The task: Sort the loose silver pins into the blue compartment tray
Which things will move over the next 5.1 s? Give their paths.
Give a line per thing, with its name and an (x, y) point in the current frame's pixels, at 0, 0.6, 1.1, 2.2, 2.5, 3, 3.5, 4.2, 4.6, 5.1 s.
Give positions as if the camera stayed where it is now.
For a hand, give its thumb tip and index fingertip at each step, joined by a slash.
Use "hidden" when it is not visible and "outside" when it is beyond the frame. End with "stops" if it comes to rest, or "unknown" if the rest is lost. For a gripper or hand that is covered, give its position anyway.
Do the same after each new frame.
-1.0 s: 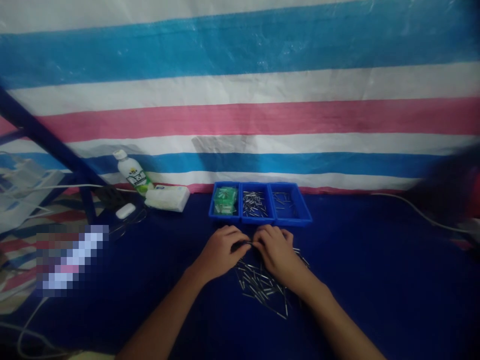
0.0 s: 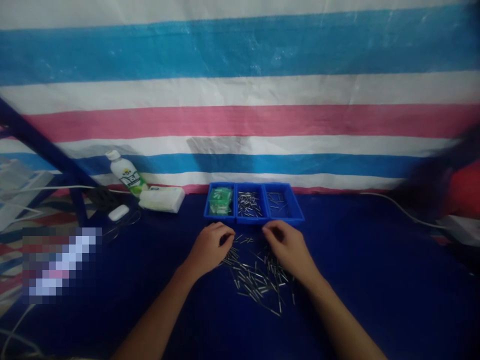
left hand: (231, 236)/(237, 237) (225, 242)/(235, 241) (228, 237)/(236, 237) (230, 239)/(238, 238) (230, 240)/(238, 239) (231, 240)/(238, 239) (229, 236)/(237, 233) (232, 236)/(240, 228) (231, 238)/(237, 233) (242, 242)/(246, 238)
right hand: (266, 228)/(264, 231) (255, 252)/(254, 256) (263, 229)/(257, 226) (253, 242)/(248, 243) (253, 242)/(249, 243) (255, 242)/(250, 244) (260, 241)/(249, 239) (262, 243)/(252, 240) (262, 242)/(249, 238) (265, 245)/(244, 235)

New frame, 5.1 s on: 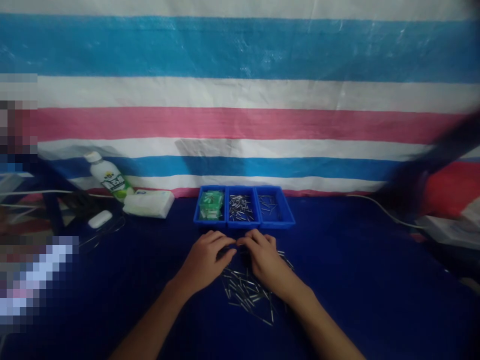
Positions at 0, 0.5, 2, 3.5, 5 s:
silver pin: hidden hidden hidden (233, 247) (270, 222)
right hand: (257, 250)/(235, 241) (244, 241)/(237, 241) (240, 253)/(236, 245) (241, 245)/(238, 246) (268, 221)/(267, 223)

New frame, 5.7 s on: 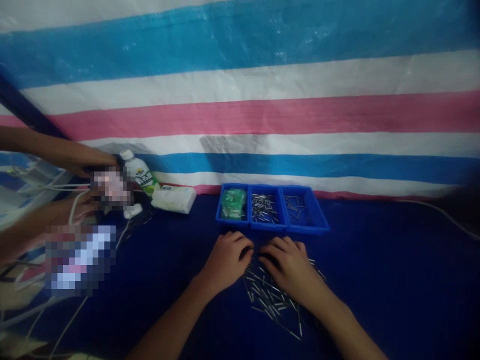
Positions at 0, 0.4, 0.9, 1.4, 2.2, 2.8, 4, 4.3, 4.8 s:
right hand: (264, 255)/(260, 253) (278, 255)/(264, 248) (278, 248)/(262, 244) (278, 248)/(261, 241) (284, 247)/(262, 236) (293, 227)/(291, 225) (271, 257)/(263, 254) (271, 254)/(266, 256) (282, 253)/(262, 247)

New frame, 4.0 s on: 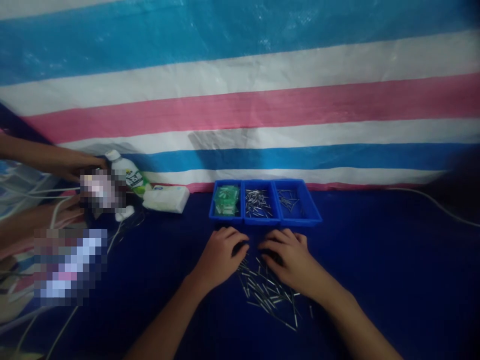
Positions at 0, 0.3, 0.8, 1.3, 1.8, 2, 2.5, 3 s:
right hand: (265, 252)/(258, 250) (266, 250)/(260, 252) (277, 248)/(256, 243) (278, 243)/(259, 242) (296, 221)/(295, 220) (295, 216)/(302, 230) (283, 222)/(279, 223) (282, 244)/(269, 242)

